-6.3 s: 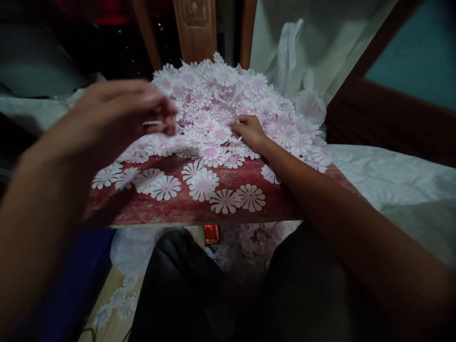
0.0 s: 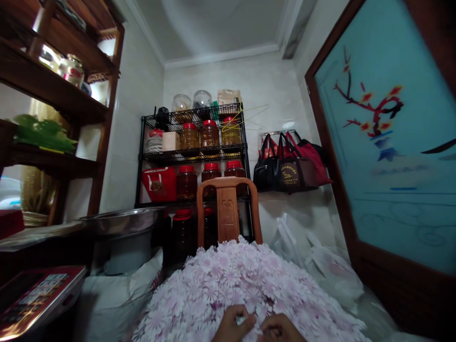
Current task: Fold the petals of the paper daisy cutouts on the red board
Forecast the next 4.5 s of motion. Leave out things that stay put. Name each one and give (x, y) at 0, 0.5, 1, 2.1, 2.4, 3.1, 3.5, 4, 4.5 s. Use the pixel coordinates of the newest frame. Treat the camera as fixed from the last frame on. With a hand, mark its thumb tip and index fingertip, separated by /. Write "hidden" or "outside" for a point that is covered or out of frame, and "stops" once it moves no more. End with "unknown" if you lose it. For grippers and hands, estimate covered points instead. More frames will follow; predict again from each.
white and pink paper daisy cutout: (256, 326) (263, 317) (256, 319) (258, 321) (256, 319) (259, 314) (259, 316) (256, 315) (258, 320)
left hand: (253, 319)/(248, 320) (255, 318)/(249, 322) (257, 320)/(252, 326) (260, 332)/(252, 334) (260, 329)/(253, 330) (252, 310)/(248, 312) (250, 311)/(239, 319) (254, 314)/(244, 325) (257, 322)/(252, 337)

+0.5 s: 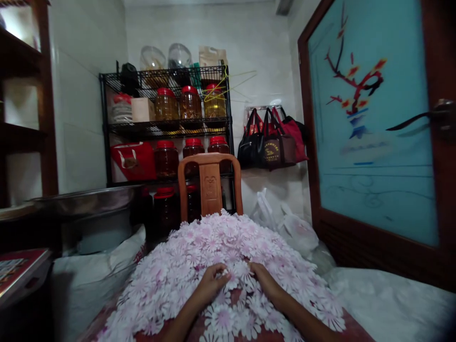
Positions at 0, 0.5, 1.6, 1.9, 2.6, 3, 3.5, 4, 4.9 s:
left hand: (232, 273)/(228, 276) (234, 275)/(229, 279) (236, 282)/(230, 285) (236, 280)/(230, 282) (229, 267)/(227, 269) (228, 268)/(218, 275) (231, 271)/(223, 279) (234, 276)/(229, 287) unknown
right hand: (247, 260)/(246, 275) (236, 284)/(238, 272) (236, 283)/(240, 279) unknown

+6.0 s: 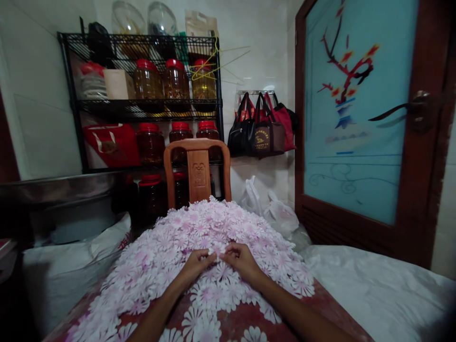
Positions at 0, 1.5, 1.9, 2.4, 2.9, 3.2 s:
white and pink paper daisy cutout: (219, 253) (220, 253) (218, 258) (221, 254) (221, 250) (213, 261)
right hand: (219, 256)/(224, 255) (223, 253)/(225, 250) (214, 265)/(216, 258) (224, 243)/(226, 248) (228, 243)/(233, 247) (214, 274)/(212, 265)

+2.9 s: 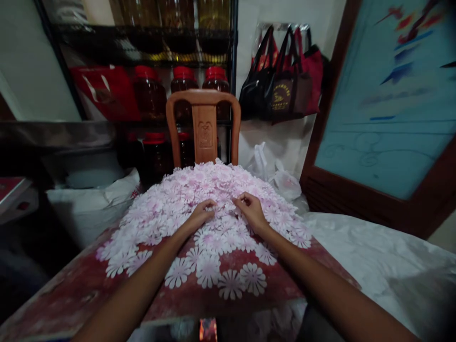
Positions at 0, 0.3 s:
white and pink paper daisy cutout: (225, 204) (217, 212)
right hand: (233, 198)/(237, 203) (218, 221)/(216, 215)

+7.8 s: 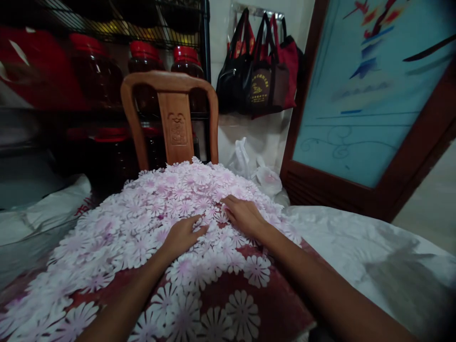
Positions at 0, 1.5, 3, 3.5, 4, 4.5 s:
left hand: (208, 225)/(205, 225) (209, 210)/(195, 219) (204, 205)/(193, 219) (204, 212)/(200, 203) (203, 207)/(188, 223) (190, 200)/(182, 220)
right hand: (229, 211)/(222, 205) (209, 206)/(208, 204) (206, 206)/(208, 205) (207, 203)/(210, 204) (204, 209)/(203, 212) (205, 206)/(206, 206)

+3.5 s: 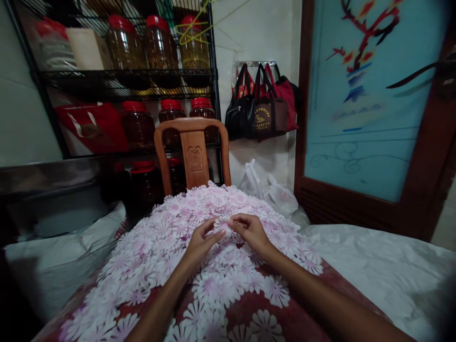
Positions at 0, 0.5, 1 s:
left hand: (224, 231)/(220, 223) (223, 227)/(211, 241) (212, 220)/(205, 239)
right hand: (227, 222)/(229, 224) (225, 228)/(224, 231) (225, 226)/(225, 225)

